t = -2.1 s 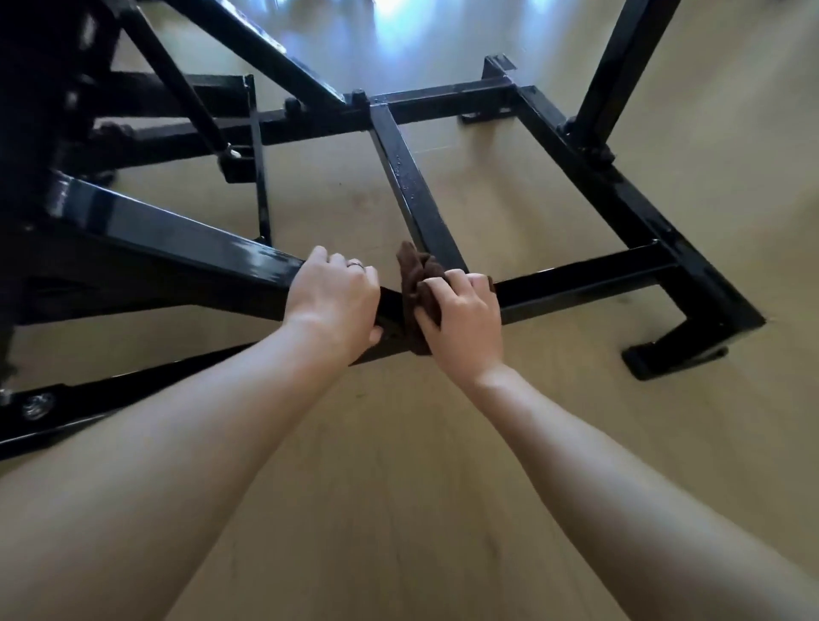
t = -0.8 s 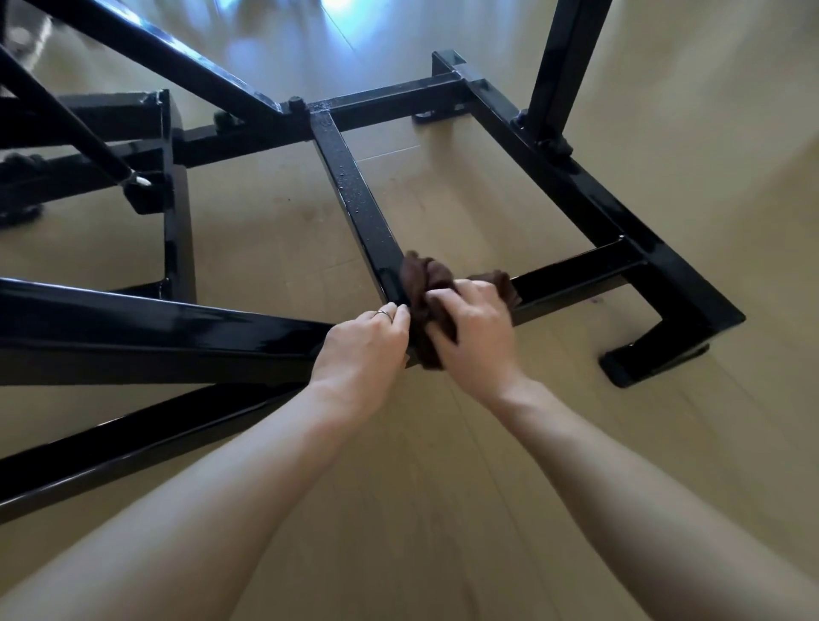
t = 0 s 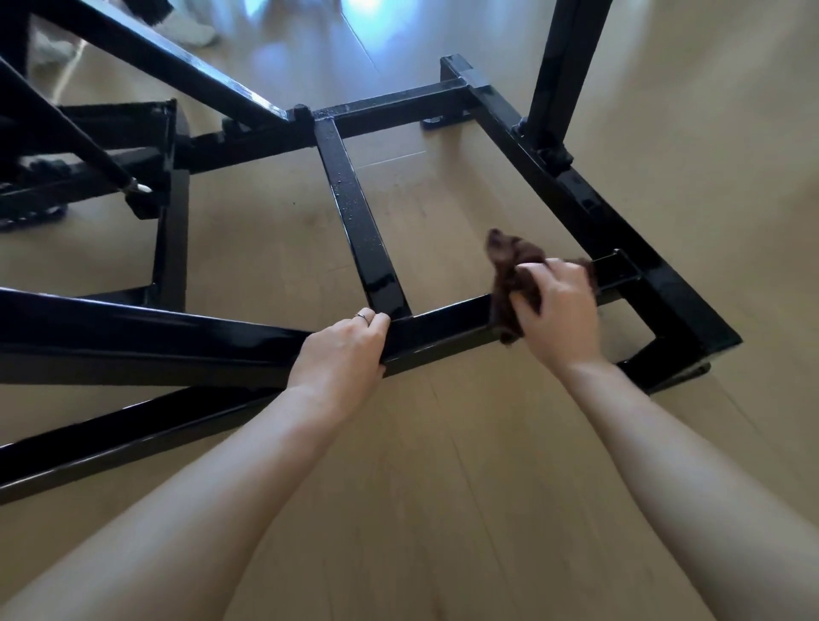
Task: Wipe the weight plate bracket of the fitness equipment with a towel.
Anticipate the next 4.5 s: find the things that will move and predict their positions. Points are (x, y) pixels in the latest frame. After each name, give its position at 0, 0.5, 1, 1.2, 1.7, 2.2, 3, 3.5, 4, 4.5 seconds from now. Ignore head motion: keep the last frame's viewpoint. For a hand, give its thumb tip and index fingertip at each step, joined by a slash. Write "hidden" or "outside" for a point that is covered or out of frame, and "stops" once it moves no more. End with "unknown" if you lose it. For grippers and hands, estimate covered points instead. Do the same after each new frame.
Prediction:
brown towel: (522, 278) (409, 316) (545, 279) (446, 301) (491, 288) (612, 260) (601, 235) (643, 263) (558, 187) (610, 230)
left hand: (381, 356)/(379, 324) (384, 356)/(373, 330) (385, 353)/(374, 324) (395, 349)/(385, 319) (399, 351)/(386, 318) (402, 360)/(394, 321) (386, 370)/(377, 331) (395, 376)/(376, 330) (403, 364)/(380, 326) (410, 369)/(386, 325)
right hand: (516, 296)/(520, 281) (399, 325)/(401, 315) (532, 275)/(545, 274) (427, 304)/(437, 298) (487, 281)/(493, 283) (623, 265)/(628, 259) (610, 211)/(621, 218) (652, 254)/(664, 257) (560, 171)/(574, 169) (616, 225)/(634, 229)

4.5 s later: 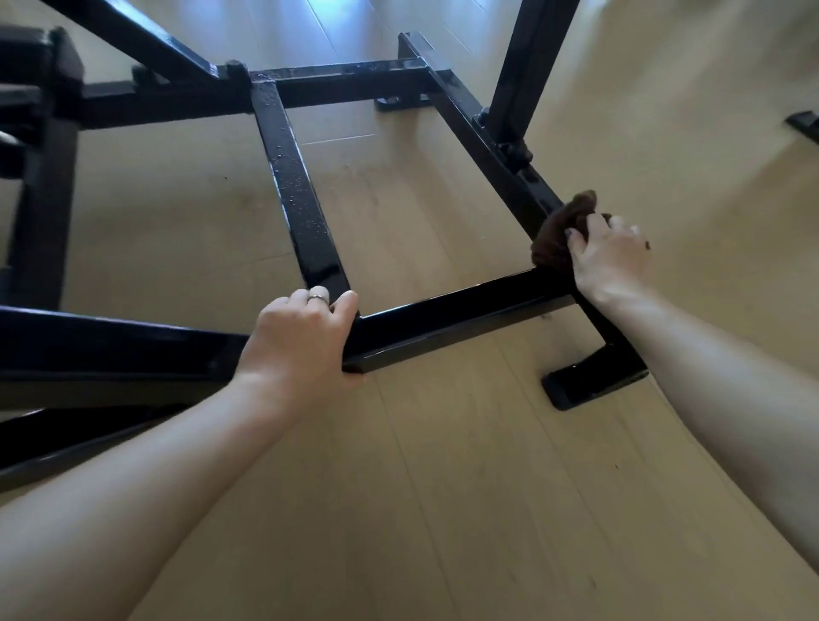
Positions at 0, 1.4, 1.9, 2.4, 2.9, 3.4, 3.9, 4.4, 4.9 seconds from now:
brown towel: (567, 233) (309, 228) (300, 256) (288, 216) (287, 210) (366, 296) (368, 371) outside outside
left hand: (357, 375)/(331, 326) (311, 373)/(299, 328) (311, 375)/(297, 329) (288, 370)/(280, 338) (297, 373)/(283, 336) (308, 367)/(302, 314) (161, 455)/(214, 399) outside outside
right hand: (574, 228)/(590, 233) (289, 218)/(314, 208) (287, 250)/(309, 244) (275, 201)/(295, 191) (277, 195)/(294, 185) (357, 296)/(380, 294) (356, 375)/(376, 376) outside outside

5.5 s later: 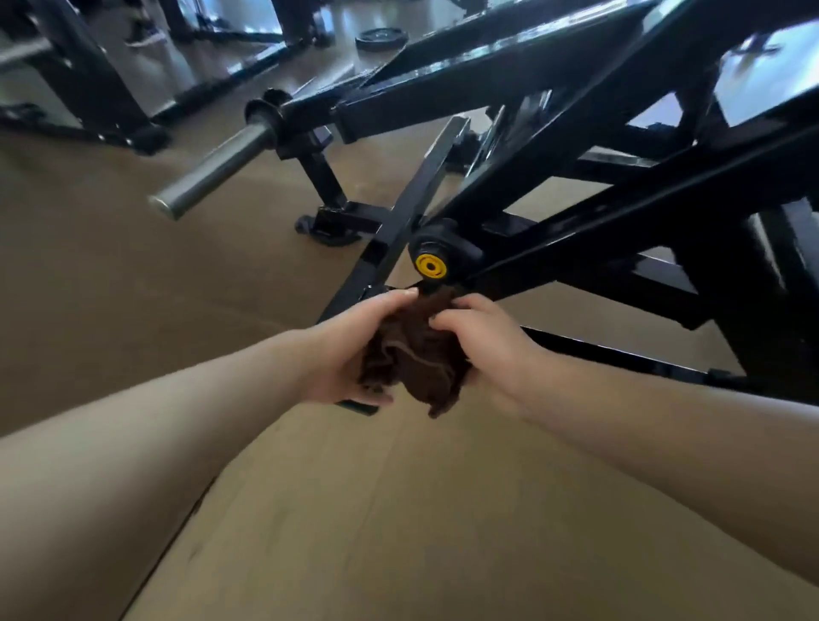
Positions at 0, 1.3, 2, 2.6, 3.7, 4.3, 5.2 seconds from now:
brown towel: (418, 351) (329, 325) (361, 272) (367, 266) (407, 289) (407, 287) (378, 276)
left hand: (425, 308)/(422, 354) (333, 336)/(334, 320) (362, 277)/(364, 263) (363, 269)/(364, 257) (412, 283)/(417, 266) (411, 286)/(419, 271) (378, 269)/(384, 255)
right hand: (426, 318)/(426, 305) (381, 341)/(373, 271) (388, 336)/(373, 269) (386, 343)/(381, 276) (446, 314)/(442, 303) (445, 305)/(442, 296) (398, 274)/(404, 271)

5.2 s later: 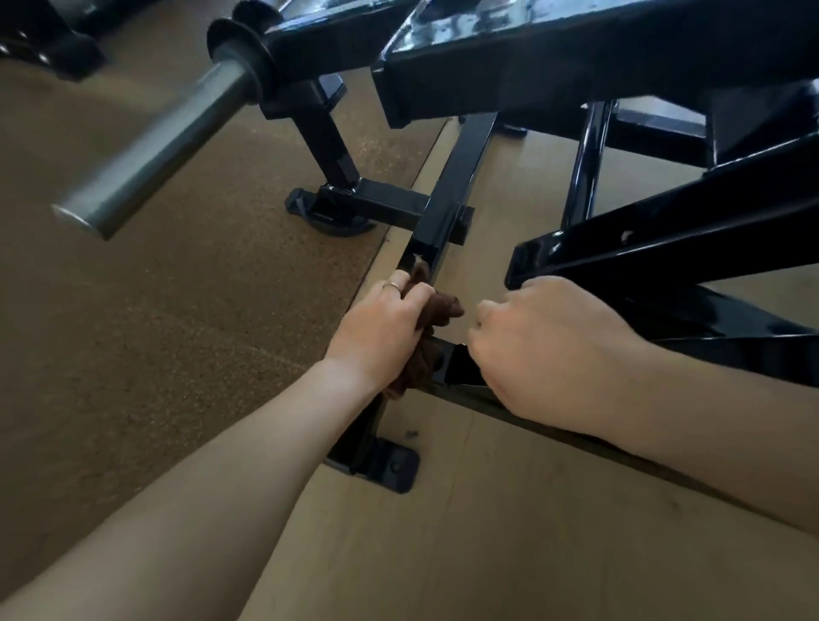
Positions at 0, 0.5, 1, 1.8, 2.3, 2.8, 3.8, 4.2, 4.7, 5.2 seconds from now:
brown towel: (422, 323) (445, 270) (455, 234) (475, 209) (437, 280) (468, 217) (436, 268) (395, 378) outside outside
left hand: (423, 314)/(430, 291) (441, 261)/(444, 234) (454, 220)/(459, 203) (475, 173)/(477, 170) (437, 265)/(439, 242) (458, 180)/(459, 199) (432, 259)/(432, 241) (387, 366)/(409, 349) outside outside
right hand: (473, 358)/(481, 349) (502, 366)/(507, 363) (497, 364)/(504, 368) (493, 362)/(504, 372) (489, 354)/(494, 359) (509, 338)/(508, 376) (479, 353)/(484, 359) (477, 365)/(473, 347) (491, 355)/(471, 323) (470, 354)/(467, 325)

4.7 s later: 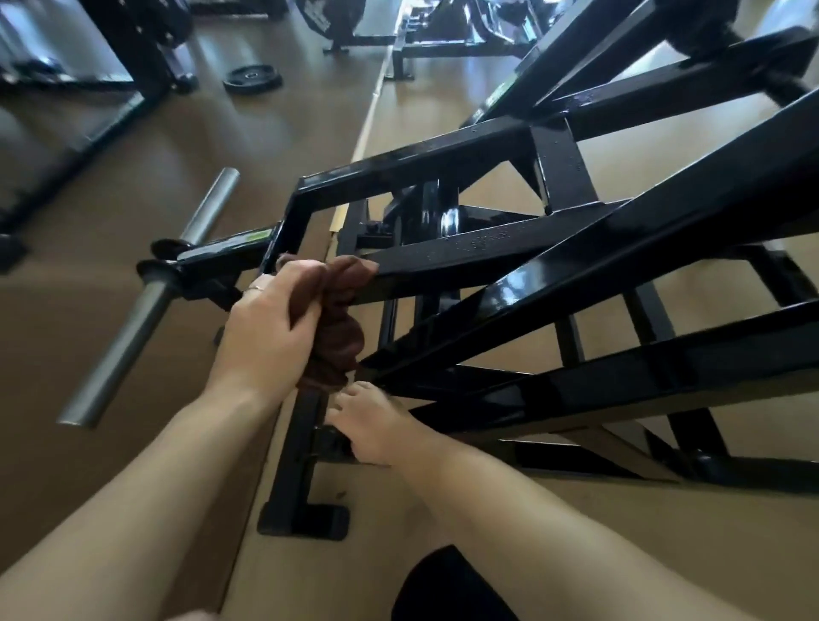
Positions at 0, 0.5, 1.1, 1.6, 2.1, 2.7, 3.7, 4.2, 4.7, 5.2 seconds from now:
brown towel: (330, 318) (284, 274) (314, 274) (417, 250) (296, 272) (398, 253) (492, 239) (449, 256) (602, 217) (489, 247)
left hand: (315, 296)/(328, 269) (277, 260)/(284, 243) (316, 263)/(316, 251) (419, 244)/(421, 231) (296, 271)/(310, 261) (393, 261)/(403, 242) (489, 247)/(502, 226) (432, 274)/(456, 247) (585, 225)/(616, 214) (479, 254)/(504, 237)
right hand: (353, 434)/(340, 416) (341, 436)/(338, 418) (336, 421)/(338, 410) (449, 268)/(451, 258) (443, 275)/(444, 263) (480, 235)/(488, 248) (527, 222)/(540, 245) (531, 217)/(538, 246) (531, 225)/(535, 255) (530, 227)/(543, 253)

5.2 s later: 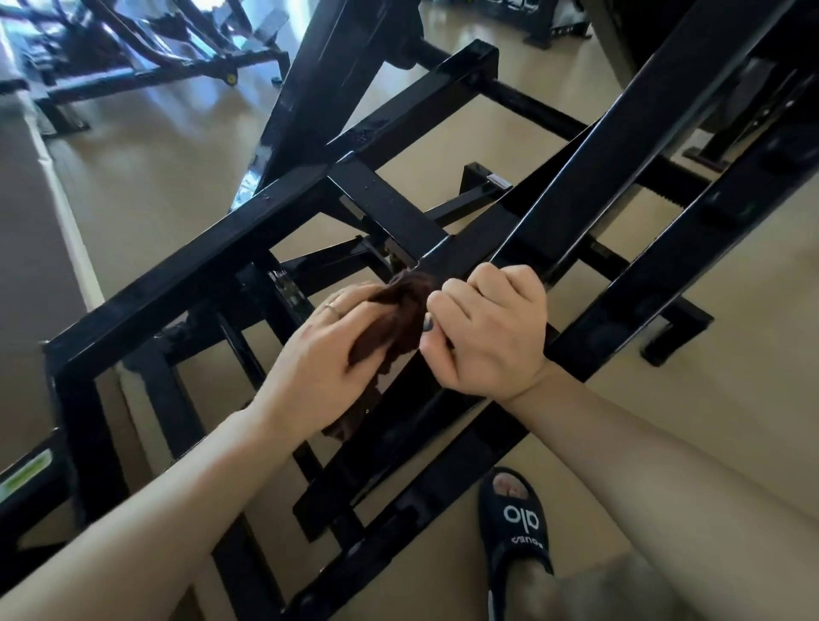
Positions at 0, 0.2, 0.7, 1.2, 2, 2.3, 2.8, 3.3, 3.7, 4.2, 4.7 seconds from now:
brown towel: (390, 327) (329, 383) (364, 341) (278, 406) (432, 279) (390, 329) (496, 225) (601, 148) (590, 169) (590, 149) (577, 125)
left hand: (387, 340)/(398, 310) (315, 406)/(325, 367) (363, 353)/(363, 333) (276, 425)/(271, 399) (436, 294)/(429, 281) (381, 359)/(390, 330) (487, 234)/(495, 209) (604, 139)/(606, 124) (585, 155)/(594, 140) (584, 140)/(595, 126) (567, 118)/(585, 104)
right hand: (435, 300)/(455, 315) (433, 300)/(453, 315) (428, 299)/(448, 317) (434, 303)/(451, 326) (456, 274)/(471, 303) (434, 261)/(453, 292) (451, 257)/(457, 295) (444, 258)/(453, 289) (443, 255)/(453, 290) (438, 260)/(448, 291) (475, 173)/(488, 204)

